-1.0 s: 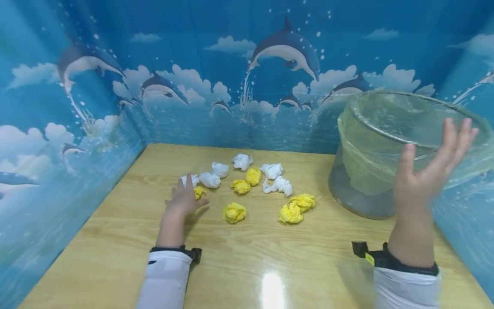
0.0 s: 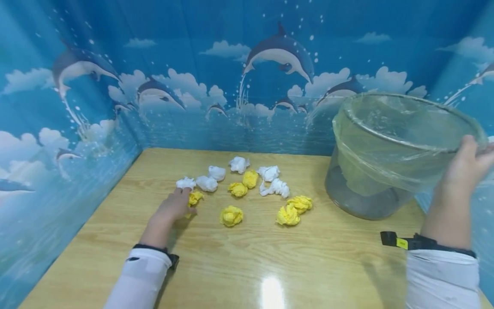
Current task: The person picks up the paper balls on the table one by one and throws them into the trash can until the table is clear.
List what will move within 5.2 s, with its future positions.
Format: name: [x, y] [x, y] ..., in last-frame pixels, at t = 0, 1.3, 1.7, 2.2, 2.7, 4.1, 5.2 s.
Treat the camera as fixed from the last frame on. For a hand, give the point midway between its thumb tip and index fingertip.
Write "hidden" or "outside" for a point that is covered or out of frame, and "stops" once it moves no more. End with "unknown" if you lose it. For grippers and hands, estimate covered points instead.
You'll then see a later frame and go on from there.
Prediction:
yellow crumpled paper ball: [194, 199] [196, 204] [197, 202] [199, 199] [208, 178] [302, 123] [406, 109]
left hand: [192, 201] [193, 208] [195, 206] [197, 200] [207, 178] [302, 125] [405, 109]
right hand: [493, 138] [475, 143] stops

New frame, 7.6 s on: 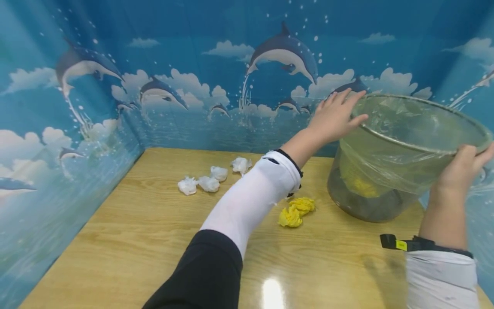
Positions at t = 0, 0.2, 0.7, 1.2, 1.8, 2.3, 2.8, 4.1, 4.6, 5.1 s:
left hand: [367, 104] [356, 103] [321, 109] [276, 129] [251, 152] [245, 173] [243, 183] [246, 196] stops

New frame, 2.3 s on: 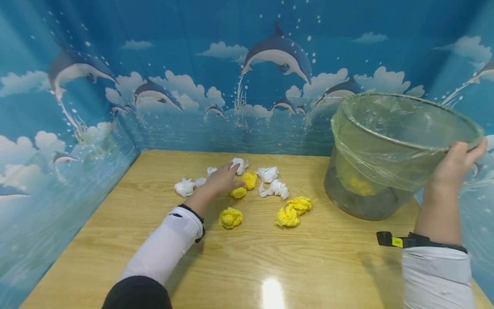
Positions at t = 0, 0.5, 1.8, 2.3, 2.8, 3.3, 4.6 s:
yellow crumpled paper ball: [238, 191] [239, 191] [241, 195] [241, 195] [240, 196] [239, 194] [245, 169]
left hand: [241, 173] [240, 183] [243, 196] [244, 197] [243, 197] [241, 196] [247, 169]

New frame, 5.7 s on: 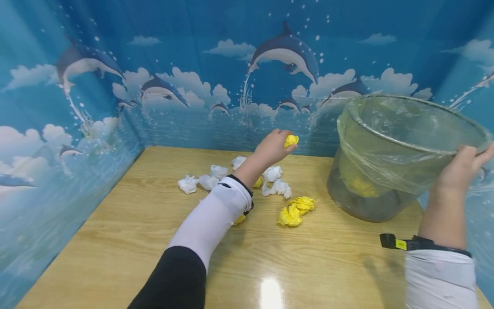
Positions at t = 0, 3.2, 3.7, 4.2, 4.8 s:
yellow crumpled paper ball: [291, 141] [354, 181] stops
left hand: [294, 140] [397, 114] [378, 102] [327, 98] [243, 120]

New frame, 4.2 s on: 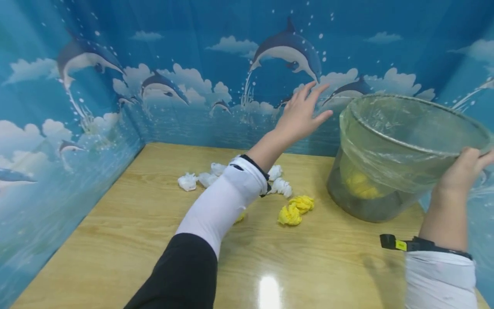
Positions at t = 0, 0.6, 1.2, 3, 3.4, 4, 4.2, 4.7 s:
left hand: [330, 98] [244, 118] [201, 138] [203, 175] [196, 181] [193, 186] stops

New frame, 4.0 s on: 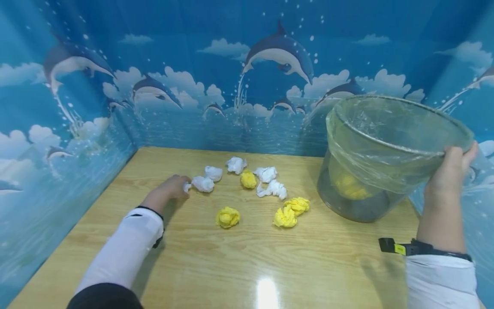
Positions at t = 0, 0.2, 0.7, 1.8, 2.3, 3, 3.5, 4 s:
white crumpled paper ball: [187, 187] [186, 187] [186, 188] [186, 172] [196, 146] [240, 112] [279, 100] [321, 95]
left hand: [187, 190] [187, 190] [187, 190] [186, 173] [198, 146] [245, 111] [284, 97] [328, 91]

